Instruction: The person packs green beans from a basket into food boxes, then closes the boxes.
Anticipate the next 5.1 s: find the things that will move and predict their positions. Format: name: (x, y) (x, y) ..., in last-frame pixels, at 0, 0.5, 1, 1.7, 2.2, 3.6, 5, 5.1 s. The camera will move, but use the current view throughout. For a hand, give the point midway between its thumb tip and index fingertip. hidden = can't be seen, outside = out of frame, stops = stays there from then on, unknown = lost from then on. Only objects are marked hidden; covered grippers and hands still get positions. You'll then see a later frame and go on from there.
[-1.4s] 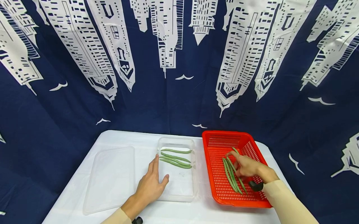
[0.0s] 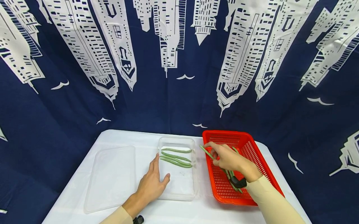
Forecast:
green bean: (215, 159) (199, 152) (183, 147) (175, 146) (175, 147) (177, 154) stops
right hand: (212, 154) (199, 148) (183, 143) (176, 144) (176, 146) (181, 147) (220, 149) (223, 152)

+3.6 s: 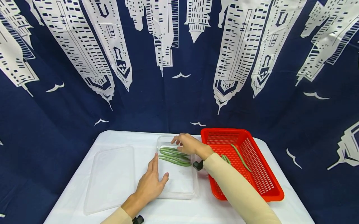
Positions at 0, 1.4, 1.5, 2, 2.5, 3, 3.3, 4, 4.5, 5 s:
right hand: (179, 146) (218, 147) (221, 149) (228, 159) (230, 165) (231, 165) (231, 165) (232, 164) (233, 162) (230, 158)

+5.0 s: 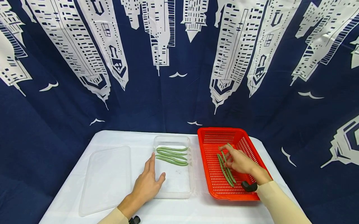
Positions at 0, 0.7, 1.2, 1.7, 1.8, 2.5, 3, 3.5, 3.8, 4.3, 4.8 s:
green bean: (228, 167) (220, 161) (212, 162) (199, 157) (196, 156) (181, 160) (173, 162) (171, 162) (171, 166) stops
right hand: (226, 158) (220, 157) (211, 156) (198, 154) (194, 154) (176, 155) (170, 157) (170, 157) (171, 156) (176, 154) (189, 152)

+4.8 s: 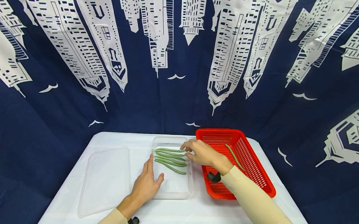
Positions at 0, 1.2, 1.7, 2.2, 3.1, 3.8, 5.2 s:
green bean: (223, 170) (223, 170) (223, 170) (224, 171) (225, 170) (224, 165) (208, 160)
right hand: (188, 152) (220, 153) (222, 159) (222, 162) (223, 161) (222, 157) (204, 150)

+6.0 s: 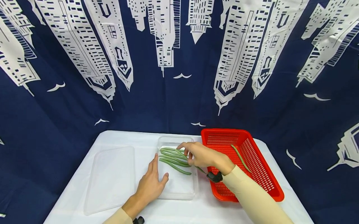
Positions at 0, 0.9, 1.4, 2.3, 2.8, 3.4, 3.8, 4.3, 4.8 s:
green bean: (191, 161) (176, 166) (174, 166) (174, 169) stops
right hand: (187, 155) (173, 159) (173, 159) (181, 155) (190, 152) (203, 148) (214, 146) (225, 159) (227, 167)

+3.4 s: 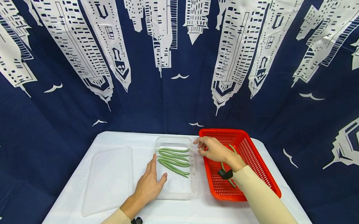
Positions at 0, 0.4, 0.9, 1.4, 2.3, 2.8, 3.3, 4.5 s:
green bean: (224, 170) (224, 170) (224, 170) (226, 173) (225, 166) (220, 160) (210, 157) (182, 164)
right hand: (201, 148) (212, 146) (223, 159) (225, 167) (225, 160) (220, 156) (210, 153) (182, 159)

